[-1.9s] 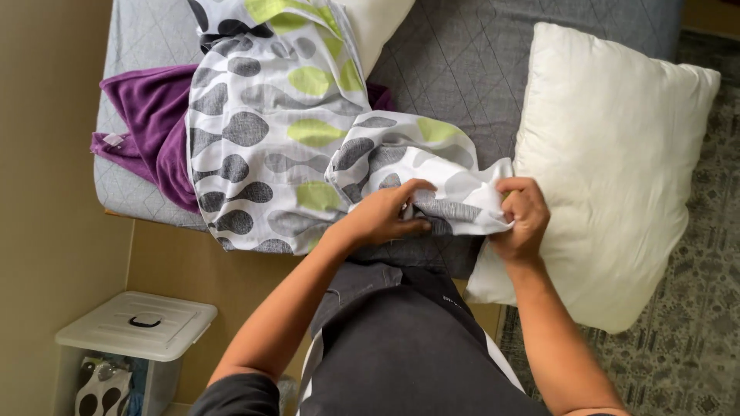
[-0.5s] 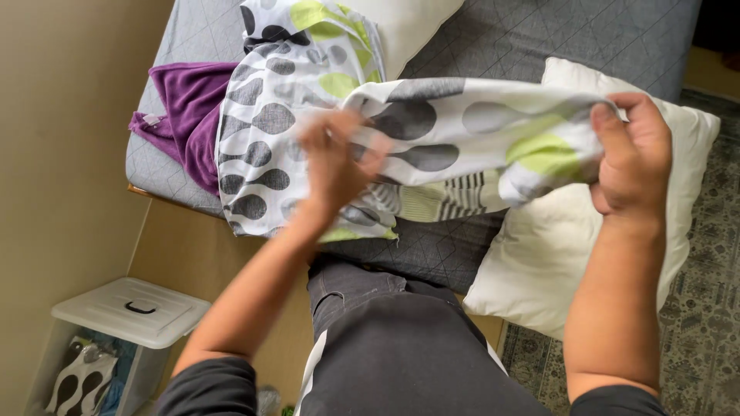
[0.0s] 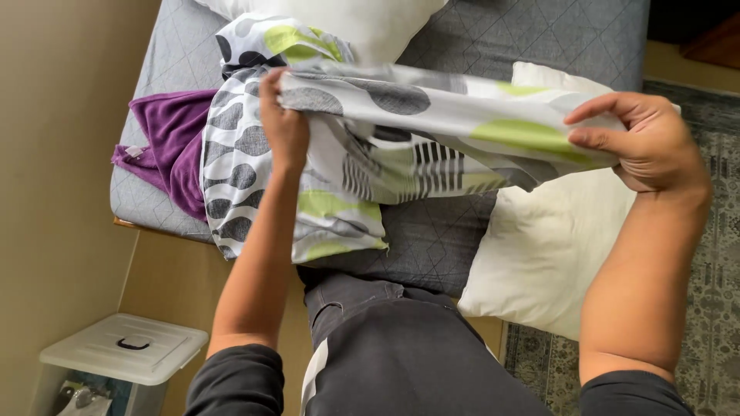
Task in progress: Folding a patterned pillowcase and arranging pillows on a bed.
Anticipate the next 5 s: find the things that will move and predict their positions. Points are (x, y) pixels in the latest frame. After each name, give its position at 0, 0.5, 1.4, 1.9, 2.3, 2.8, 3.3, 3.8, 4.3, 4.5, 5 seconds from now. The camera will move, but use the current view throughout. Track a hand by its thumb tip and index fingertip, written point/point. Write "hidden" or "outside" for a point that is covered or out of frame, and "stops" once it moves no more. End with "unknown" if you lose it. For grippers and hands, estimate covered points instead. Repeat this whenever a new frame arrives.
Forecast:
patterned pillowcase with striped back: (434, 133) (457, 115) (409, 141) (395, 157) (413, 161) (416, 148) (388, 167) (418, 183) (421, 174) (426, 162) (414, 161)
left hand: (300, 94)/(293, 75) (335, 79)/(322, 31) (384, 148)/(393, 140) (265, 129)/(312, 113) (323, 153)/(336, 122) (302, 141)/(304, 131) (255, 135)/(253, 107) (306, 162)/(332, 140) (306, 179)/(321, 119) (300, 150)/(307, 120) (331, 166)/(296, 136)
right hand: (582, 133)/(583, 119) (614, 73)/(638, 56) (420, 111)/(477, 73) (478, 120)/(493, 81) (522, 120)/(561, 97) (473, 121)/(493, 103) (460, 185)/(466, 151) (494, 178)/(510, 159) (475, 220)/(482, 180) (480, 189)/(487, 149) (484, 158)/(493, 147)

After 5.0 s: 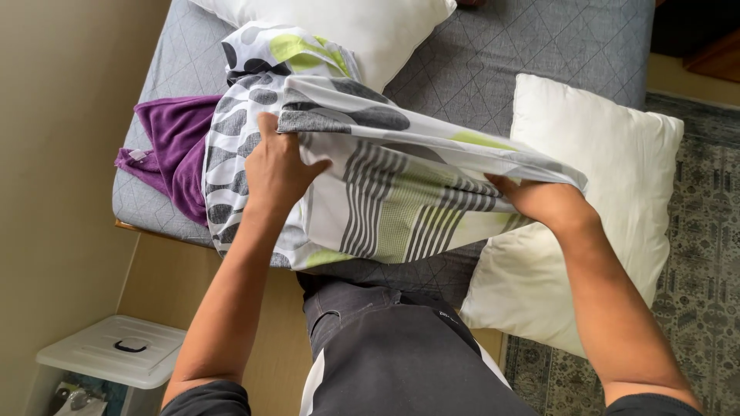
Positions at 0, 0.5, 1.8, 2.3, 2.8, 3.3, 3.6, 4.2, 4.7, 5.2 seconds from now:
patterned pillowcase with striped back: (416, 173) (422, 139) (364, 198) (359, 217) (337, 208) (369, 192) (377, 188) (393, 139) (322, 173) (387, 142)
left hand: (333, 177)/(300, 146) (311, 151)/(311, 127) (344, 193)/(349, 202) (289, 195)/(298, 196) (264, 164)/(264, 150) (325, 194)/(320, 155) (292, 112)/(293, 103) (252, 32)/(285, 24) (319, 12)/(351, 13) (385, 167)/(347, 91)
right hand: (486, 171)/(496, 160) (505, 151)/(502, 143) (336, 236)/(327, 220) (405, 260)/(431, 247) (412, 251)/(410, 242) (449, 202)/(452, 179) (483, 193)/(486, 188) (561, 134)/(577, 134) (341, 179)/(343, 157) (415, 127)/(411, 99)

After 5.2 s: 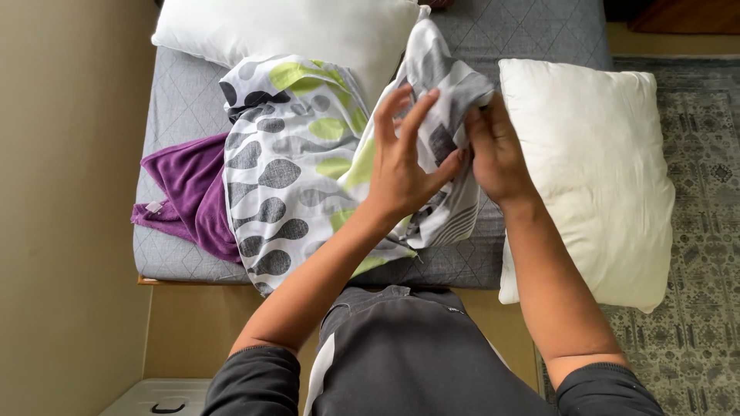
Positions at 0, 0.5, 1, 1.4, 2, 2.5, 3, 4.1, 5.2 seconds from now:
patterned pillowcase with striped back: (445, 133) (448, 211) (503, 136) (485, 116) (527, 160) (473, 143) (405, 154) (579, 146) (549, 156)
left hand: (461, 152)/(426, 88) (434, 176)/(477, 142) (426, 180)/(424, 162) (322, 129)/(350, 120) (400, 177)/(386, 156) (306, 134)/(286, 121) (241, 85)/(243, 92) (452, 147)/(453, 157) (383, 130)/(385, 127)
right hand: (473, 112)/(462, 89) (490, 214)/(473, 199) (619, 96)/(613, 96) (663, 92)/(668, 83) (671, 85)/(637, 103) (659, 100)/(681, 120) (540, 163)/(533, 144) (692, 127)/(656, 90) (722, 158)/(697, 110)

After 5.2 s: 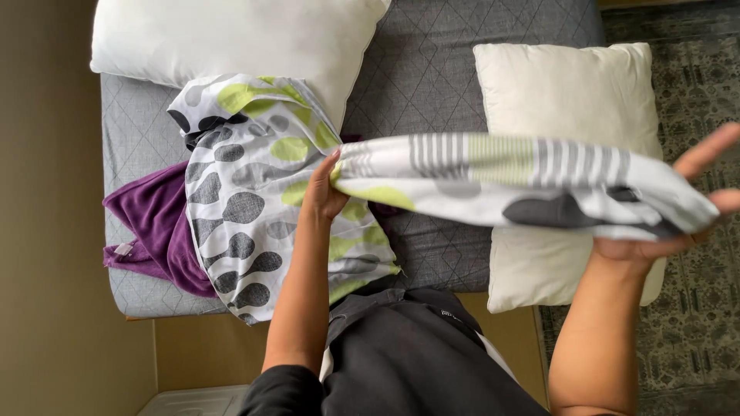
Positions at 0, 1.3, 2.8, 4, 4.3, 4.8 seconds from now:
patterned pillowcase with striped back: (520, 185) (441, 177) (391, 188) (408, 190) (446, 183) (413, 161)
left hand: (343, 155)/(348, 148) (303, 153)/(307, 180) (476, 171)/(471, 143) (388, 207)/(378, 179) (413, 170)/(400, 140) (290, 135)/(300, 122)
right hand: (711, 198)/(683, 137) (563, 155)/(577, 148) (503, 134)/(497, 133) (487, 181)/(491, 177) (537, 142)/(536, 132) (592, 148)/(586, 126)

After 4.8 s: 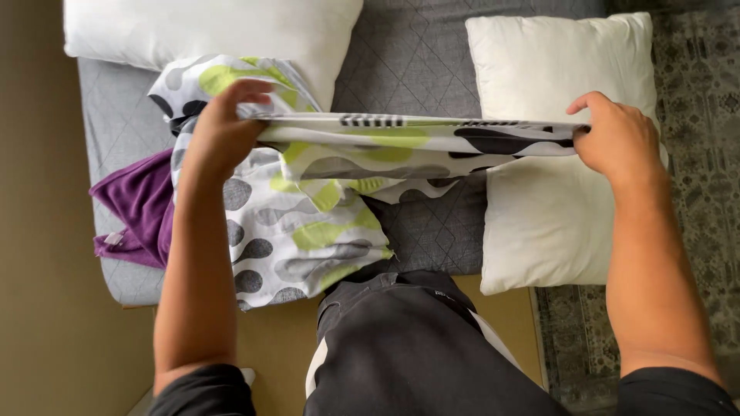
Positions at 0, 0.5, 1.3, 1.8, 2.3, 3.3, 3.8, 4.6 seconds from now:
patterned pillowcase with striped back: (405, 148) outside (270, 84) (281, 216) (281, 216) (265, 226) (265, 233) (277, 256)
left hand: (273, 124)/(283, 110) (204, 131)/(209, 130) (65, 214)/(15, 179) (274, 375)/(269, 355) (230, 258)/(221, 245) (211, 133)/(189, 103) (144, 166)/(156, 160) (219, 194)/(252, 176)

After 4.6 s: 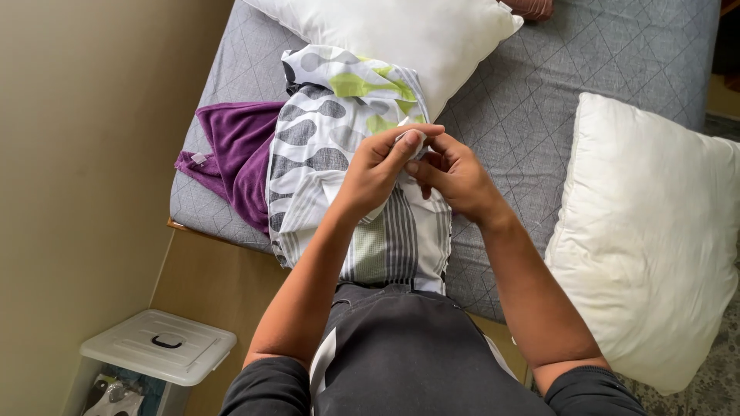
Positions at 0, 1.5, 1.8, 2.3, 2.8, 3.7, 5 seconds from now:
left hand: (412, 137)/(438, 135) (388, 158)/(381, 162) (399, 174)/(392, 166) (403, 173)/(417, 169) (420, 173)/(433, 168) (435, 177)/(441, 167) (446, 179)/(442, 176)
right hand: (410, 164)/(406, 143) (447, 169)/(443, 169) (430, 181)/(433, 177) (449, 186)/(460, 175) (444, 202)/(456, 188) (449, 188)/(457, 174) (467, 189)/(470, 176)

